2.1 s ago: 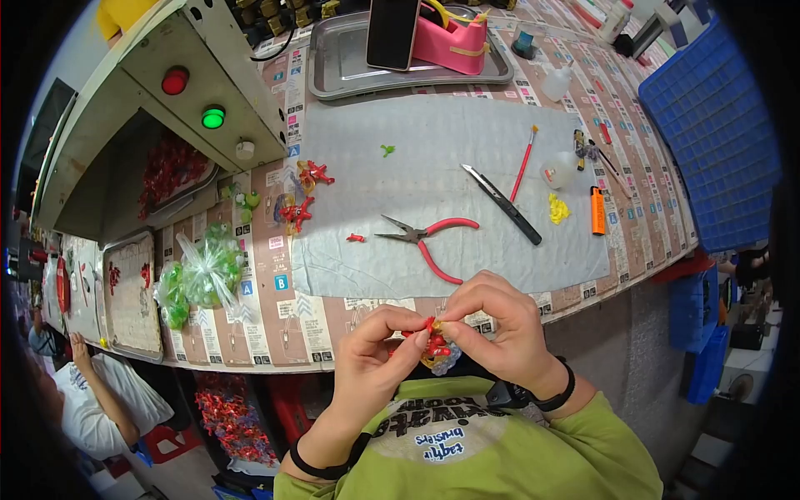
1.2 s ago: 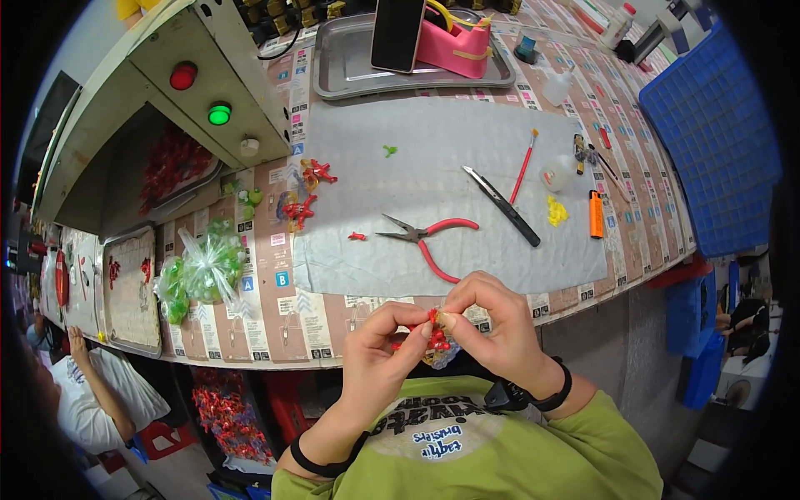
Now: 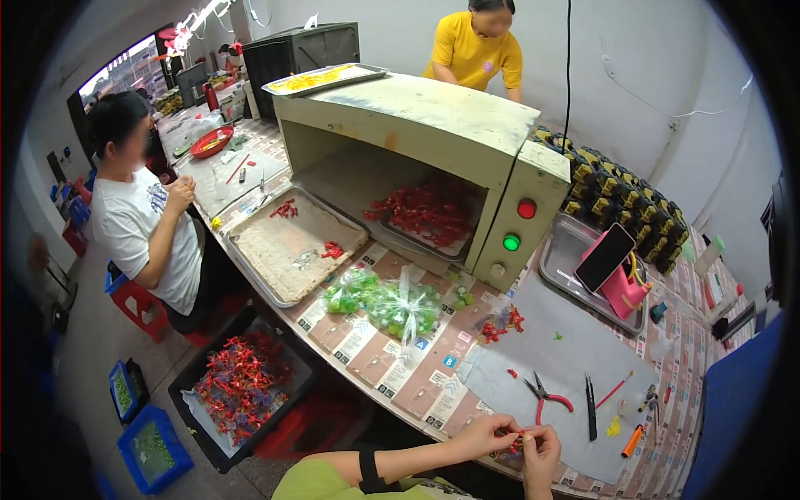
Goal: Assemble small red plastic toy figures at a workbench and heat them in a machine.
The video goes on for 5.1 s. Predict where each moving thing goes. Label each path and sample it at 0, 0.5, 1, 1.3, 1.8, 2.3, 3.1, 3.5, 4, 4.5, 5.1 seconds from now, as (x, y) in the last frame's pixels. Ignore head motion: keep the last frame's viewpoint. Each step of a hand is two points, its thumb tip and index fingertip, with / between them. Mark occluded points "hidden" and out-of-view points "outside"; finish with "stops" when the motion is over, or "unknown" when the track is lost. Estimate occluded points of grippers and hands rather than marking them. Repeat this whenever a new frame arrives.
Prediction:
red plastic toy figure with translucent base: (518, 442) (519, 444) (515, 444) (515, 444) (528, 441) (532, 431) (531, 432) (521, 443) stops

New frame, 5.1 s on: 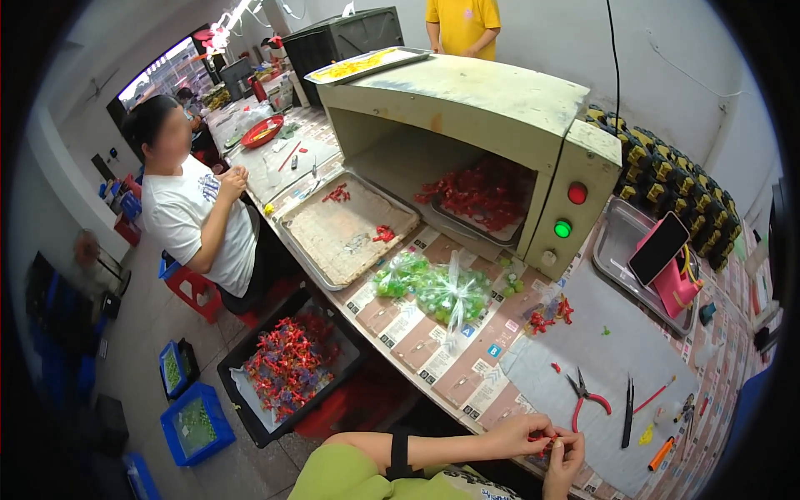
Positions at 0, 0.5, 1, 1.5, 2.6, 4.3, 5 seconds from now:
red plastic toy figure with translucent base: (549, 444) (554, 435) (544, 438) (547, 445) (556, 427) (550, 435) (550, 436)
right hand: (557, 443)/(554, 443) (564, 434)/(563, 432) (554, 438)/(553, 437) (556, 442)/(555, 441) (565, 432)/(563, 428) (561, 437)/(559, 435) (560, 437)/(557, 438)

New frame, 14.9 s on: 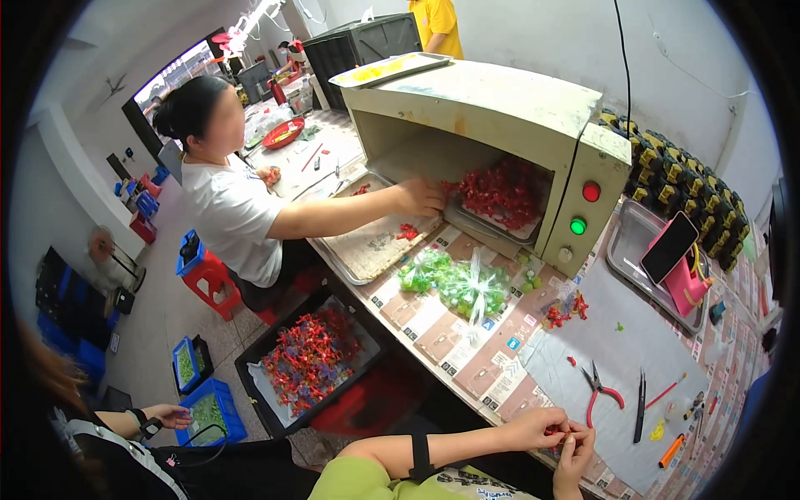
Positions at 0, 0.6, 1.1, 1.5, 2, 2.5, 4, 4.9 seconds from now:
red plastic toy figure with translucent base: (561, 434) (560, 432) hidden hidden hidden hidden (556, 435) (544, 432)
left hand: (561, 436)/(562, 431) (559, 431)/(558, 425) (571, 429)/(568, 421) (569, 429)/(564, 420) (568, 429)/(563, 419) (558, 421)/(554, 412) (558, 437)/(558, 433) (544, 429)/(550, 421)
right hand: (572, 436)/(572, 436) (570, 431)/(568, 430) (576, 426)/(575, 422) (573, 426)/(572, 422) (573, 426)/(572, 421) (574, 427)/(573, 422) (568, 438)/(567, 438) (557, 427)/(559, 426)

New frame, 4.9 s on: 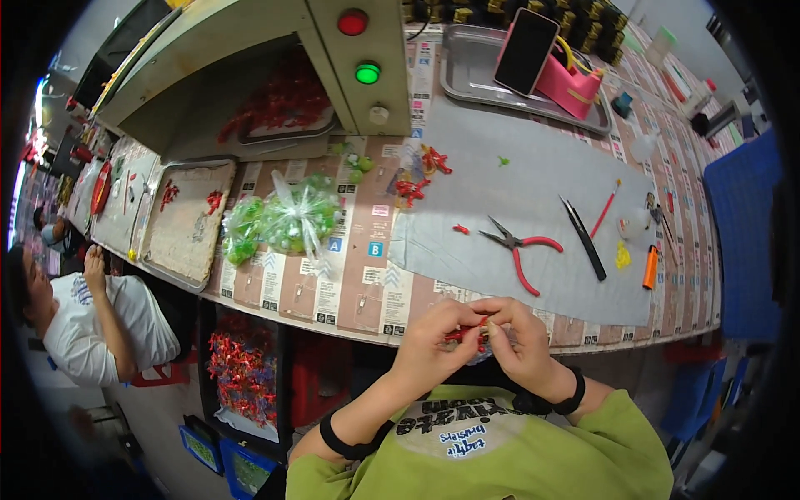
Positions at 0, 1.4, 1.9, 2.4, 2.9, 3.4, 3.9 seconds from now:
red plastic toy figure with translucent base: (478, 339) (461, 355) (461, 355) (463, 352) (465, 347) (468, 342) (464, 333)
left hand: (475, 334)/(476, 323) (456, 349)/(455, 338) (457, 349)/(456, 338) (460, 347)/(459, 336) (465, 344)/(460, 333) (465, 340)/(465, 327) (465, 333)/(463, 326)
right hand: (490, 325)/(491, 323) (472, 343)/(476, 341) (472, 344)/(477, 340) (475, 340)/(480, 339) (478, 335)/(479, 333) (477, 330)/(479, 329) (481, 321)/(484, 321)

